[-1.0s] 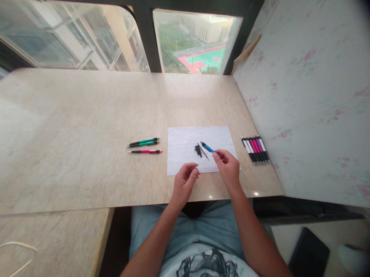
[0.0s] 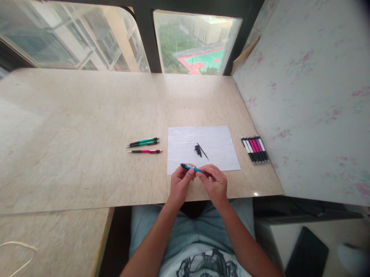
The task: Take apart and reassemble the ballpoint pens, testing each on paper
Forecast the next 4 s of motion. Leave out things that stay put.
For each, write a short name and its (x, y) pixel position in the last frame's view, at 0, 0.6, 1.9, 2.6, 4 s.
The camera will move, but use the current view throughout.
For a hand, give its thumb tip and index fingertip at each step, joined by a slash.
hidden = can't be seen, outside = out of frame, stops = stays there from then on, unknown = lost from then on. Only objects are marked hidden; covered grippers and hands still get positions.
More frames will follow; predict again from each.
blue pen barrel: (190, 168) (182, 164) stops
thin ink refill: (203, 152) (203, 152) (207, 150) (211, 168) (207, 151)
left hand: (193, 171)/(194, 170) (183, 165)/(184, 165) stops
right hand: (199, 173)/(198, 173) (208, 160)/(208, 156) (215, 157)/(213, 159) (224, 170)/(222, 170) (217, 157)/(214, 156)

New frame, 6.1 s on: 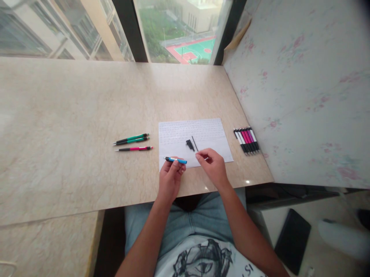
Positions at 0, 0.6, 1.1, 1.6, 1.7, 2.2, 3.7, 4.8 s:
thin ink refill: (195, 145) (195, 145) (198, 140) (199, 158) (201, 161) (196, 164) (190, 162) (192, 164)
right hand: (198, 156)/(196, 157) (201, 151)/(202, 149) (204, 149)/(202, 150) (210, 163)/(209, 163) (213, 165)/(212, 165) (209, 168)/(206, 166) (194, 167)/(192, 162) (196, 147)/(191, 142)

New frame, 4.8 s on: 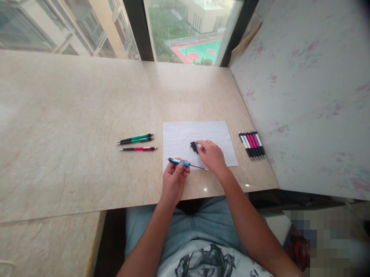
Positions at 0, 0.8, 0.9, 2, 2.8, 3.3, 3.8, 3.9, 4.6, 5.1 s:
black pen grip tube: (195, 147) (195, 147) (195, 147) (195, 147) (217, 164) (208, 166) (199, 165) (199, 164) (197, 164) (196, 164)
right hand: (200, 149)/(196, 143) (214, 165)/(215, 164) (214, 166)/(216, 165) (198, 154)/(199, 150) (225, 168)/(223, 166) (219, 171)/(216, 170) (208, 168)/(204, 168) (208, 167)/(204, 166) (204, 167)/(200, 167) (202, 165)/(201, 165)

